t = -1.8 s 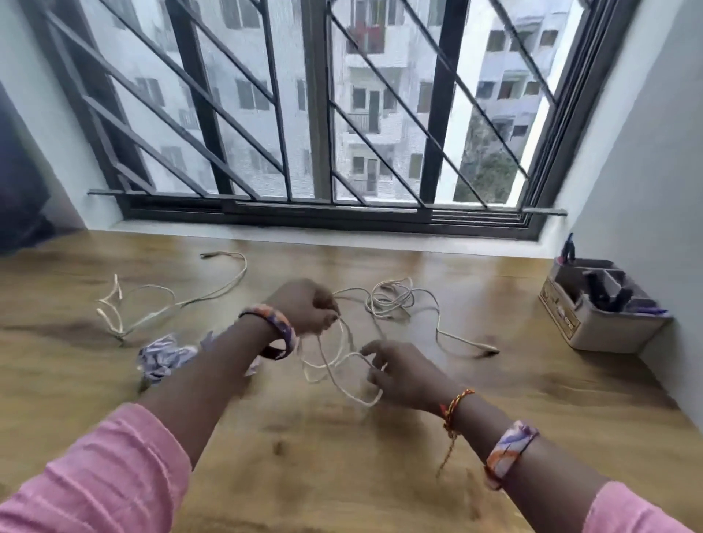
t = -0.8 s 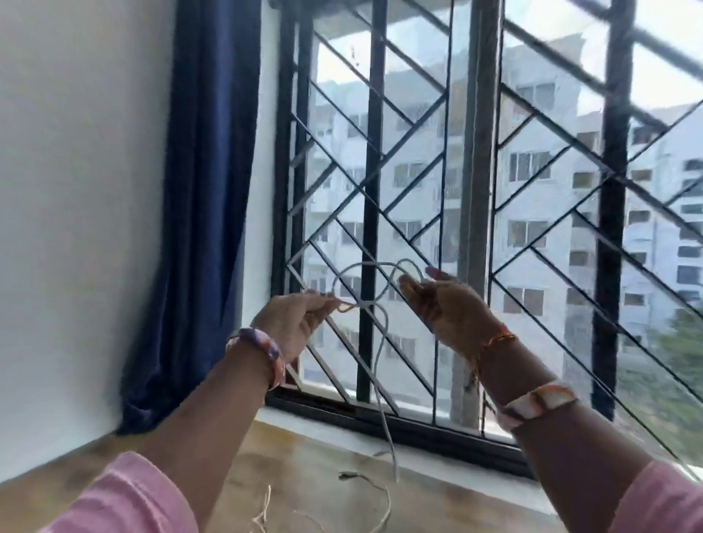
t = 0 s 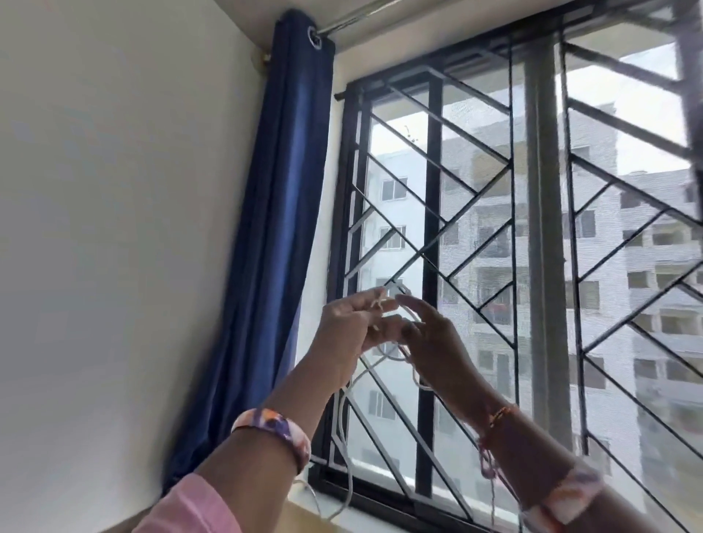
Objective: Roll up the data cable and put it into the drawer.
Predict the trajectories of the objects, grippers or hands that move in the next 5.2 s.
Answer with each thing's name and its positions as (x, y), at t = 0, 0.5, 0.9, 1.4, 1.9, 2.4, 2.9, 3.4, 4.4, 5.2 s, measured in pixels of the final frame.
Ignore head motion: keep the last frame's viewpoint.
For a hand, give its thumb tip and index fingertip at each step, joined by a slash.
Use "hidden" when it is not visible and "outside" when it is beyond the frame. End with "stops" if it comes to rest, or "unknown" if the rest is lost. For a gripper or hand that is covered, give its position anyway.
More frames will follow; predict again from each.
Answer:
white data cable: (387, 343) (418, 369) (421, 395) (392, 388) (433, 392) (468, 381) (458, 349) (399, 335) (482, 366) (486, 397)
left hand: (381, 316)/(391, 290) (374, 321)/(380, 311) (310, 345)/(323, 352) (409, 331)/(423, 328) (414, 339)/(419, 342) (406, 288)/(430, 298) (394, 251)/(402, 271) (307, 254)/(291, 244) (349, 289)/(344, 292) (385, 312)/(398, 304)
right hand: (394, 322)/(388, 294) (454, 308)/(444, 313) (527, 358)/(519, 361) (412, 363)/(403, 366) (429, 350)/(418, 354) (446, 294)/(433, 295) (434, 346)/(419, 355) (405, 361)/(417, 375) (547, 376)/(564, 403) (509, 414)/(510, 426)

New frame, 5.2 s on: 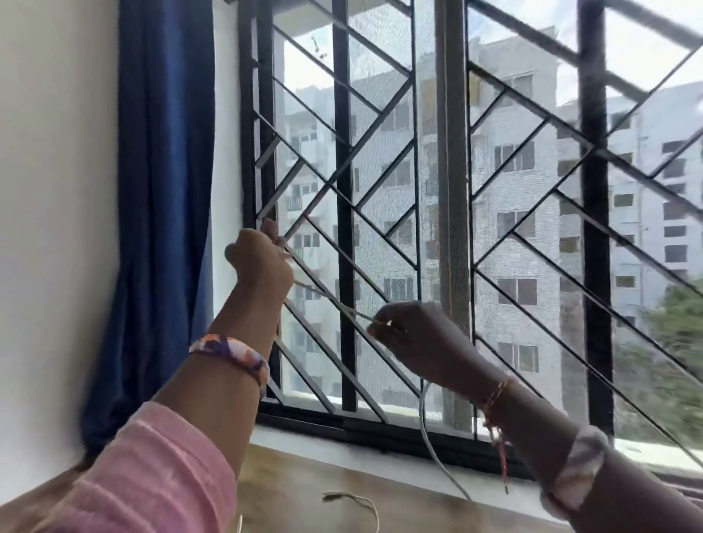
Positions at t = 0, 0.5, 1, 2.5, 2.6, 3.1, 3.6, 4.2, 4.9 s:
white data cable: (351, 310) (406, 273) (342, 284) (350, 322) (349, 325) (419, 329) (418, 328) (402, 321) (418, 306)
left hand: (253, 239)/(260, 227) (390, 219)/(410, 260) (314, 263)/(309, 269) (330, 218)/(353, 236) (354, 245)/(351, 264) (414, 290)/(416, 324) (404, 272)/(413, 314) (396, 269)/(398, 304) (442, 301)/(429, 293)
right hand: (368, 322)/(372, 333) (416, 247)/(423, 278) (421, 290)/(410, 301) (369, 350)/(353, 337) (373, 339)/(360, 337) (409, 302)/(399, 300) (415, 282)/(411, 273) (422, 291)/(380, 310) (429, 309)/(431, 286)

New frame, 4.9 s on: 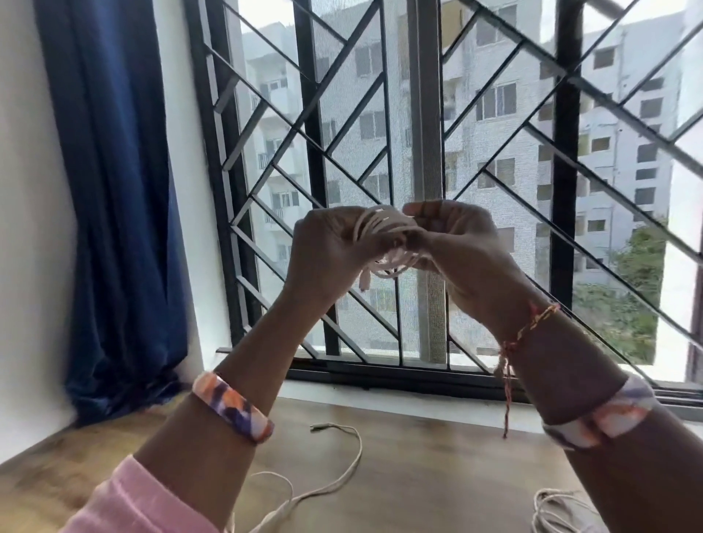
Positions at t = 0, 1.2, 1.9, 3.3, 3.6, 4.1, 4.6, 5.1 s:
white data cable: (382, 240) (391, 249) (362, 284) outside outside outside hidden hidden
left hand: (405, 232)/(393, 226) (374, 230)/(382, 222) (355, 259)/(349, 277) outside outside outside outside outside
right hand: (393, 241)/(395, 219) (392, 212)/(385, 228) (370, 273)/(360, 245) outside outside outside outside outside/(624, 496)

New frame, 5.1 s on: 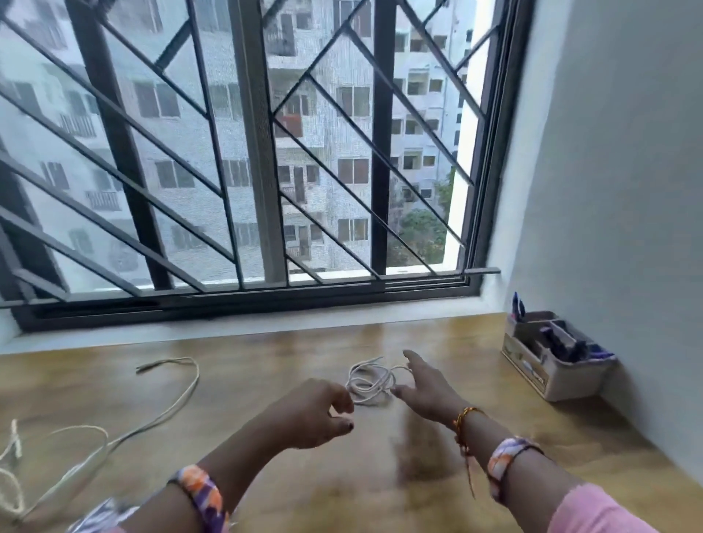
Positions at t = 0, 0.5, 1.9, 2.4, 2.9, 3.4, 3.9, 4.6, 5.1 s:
white data cable: (371, 381) (345, 350) (383, 221) (389, 182) (377, 192) (346, 189) (334, 199) (340, 211) (356, 218)
left hand: (352, 417)/(352, 404) (349, 346)/(336, 313) (186, 111)/(176, 100) (286, 221)/(302, 217) (367, 190)/(362, 180) (331, 179)/(329, 169) (310, 164)/(316, 167) (327, 149)/(337, 155) (337, 180)/(343, 172)
right hand: (393, 387)/(403, 351) (363, 329)/(362, 331) (397, 225)/(396, 240) (397, 147)/(390, 181) (385, 143)/(367, 160) (392, 139)/(377, 182) (355, 179)/(353, 194) (339, 192)/(333, 204) (359, 184)/(363, 142)

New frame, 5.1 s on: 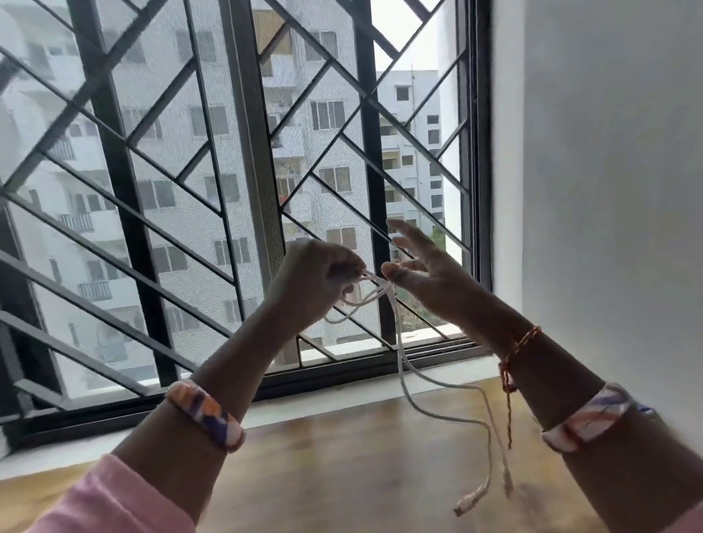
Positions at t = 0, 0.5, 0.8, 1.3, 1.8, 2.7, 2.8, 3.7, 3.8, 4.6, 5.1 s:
white data cable: (376, 299) (367, 298) (385, 293) (414, 282) (451, 301) (402, 321) (400, 314) (364, 214) (373, 213) (336, 277) (265, 202)
left hand: (358, 267)/(361, 260) (300, 252)/(312, 258) (342, 235)/(359, 266) (290, 232)/(274, 228) (321, 252)/(335, 269) (400, 285)/(393, 273) (388, 275)/(386, 274) (263, 261)/(250, 276) (261, 254)/(251, 274) (287, 196)/(295, 216) (185, 198)/(209, 215)
right hand: (380, 270)/(378, 232) (389, 300)/(385, 286) (400, 281)/(398, 273) (451, 284)/(443, 289) (436, 248)/(430, 251) (390, 263)/(381, 258) (381, 257)/(375, 255) (473, 173)/(475, 172) (482, 182)/(482, 183) (296, 219)/(286, 208) (300, 207)/(295, 210)

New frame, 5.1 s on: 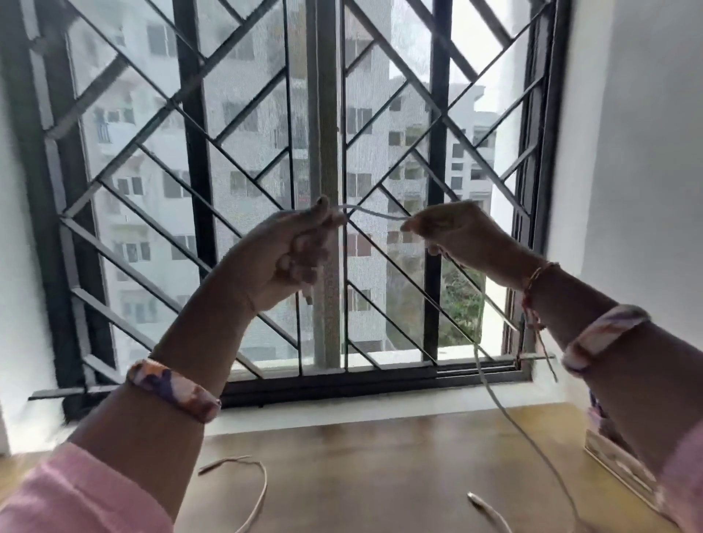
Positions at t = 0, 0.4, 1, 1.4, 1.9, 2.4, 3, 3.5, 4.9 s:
white data cable: (387, 217) (338, 267) (360, 261) (336, 231) (321, 258) (315, 209) (338, 267) (304, 207) (333, 264)
left hand: (329, 208)/(348, 227) (244, 194)/(291, 198) (340, 282)/(347, 300) (299, 192)/(300, 185) (300, 243)/(295, 245) (283, 166)/(303, 171) (318, 273)/(306, 282) (291, 179)/(282, 179) (328, 242)/(317, 257)
right hand: (409, 223)/(399, 225) (350, 292)/(339, 287) (382, 229)/(383, 227) (352, 261)/(347, 276) (381, 240)/(376, 244) (376, 265)/(379, 286) (390, 231)/(388, 230) (364, 265)/(363, 264) (371, 252)/(357, 246)

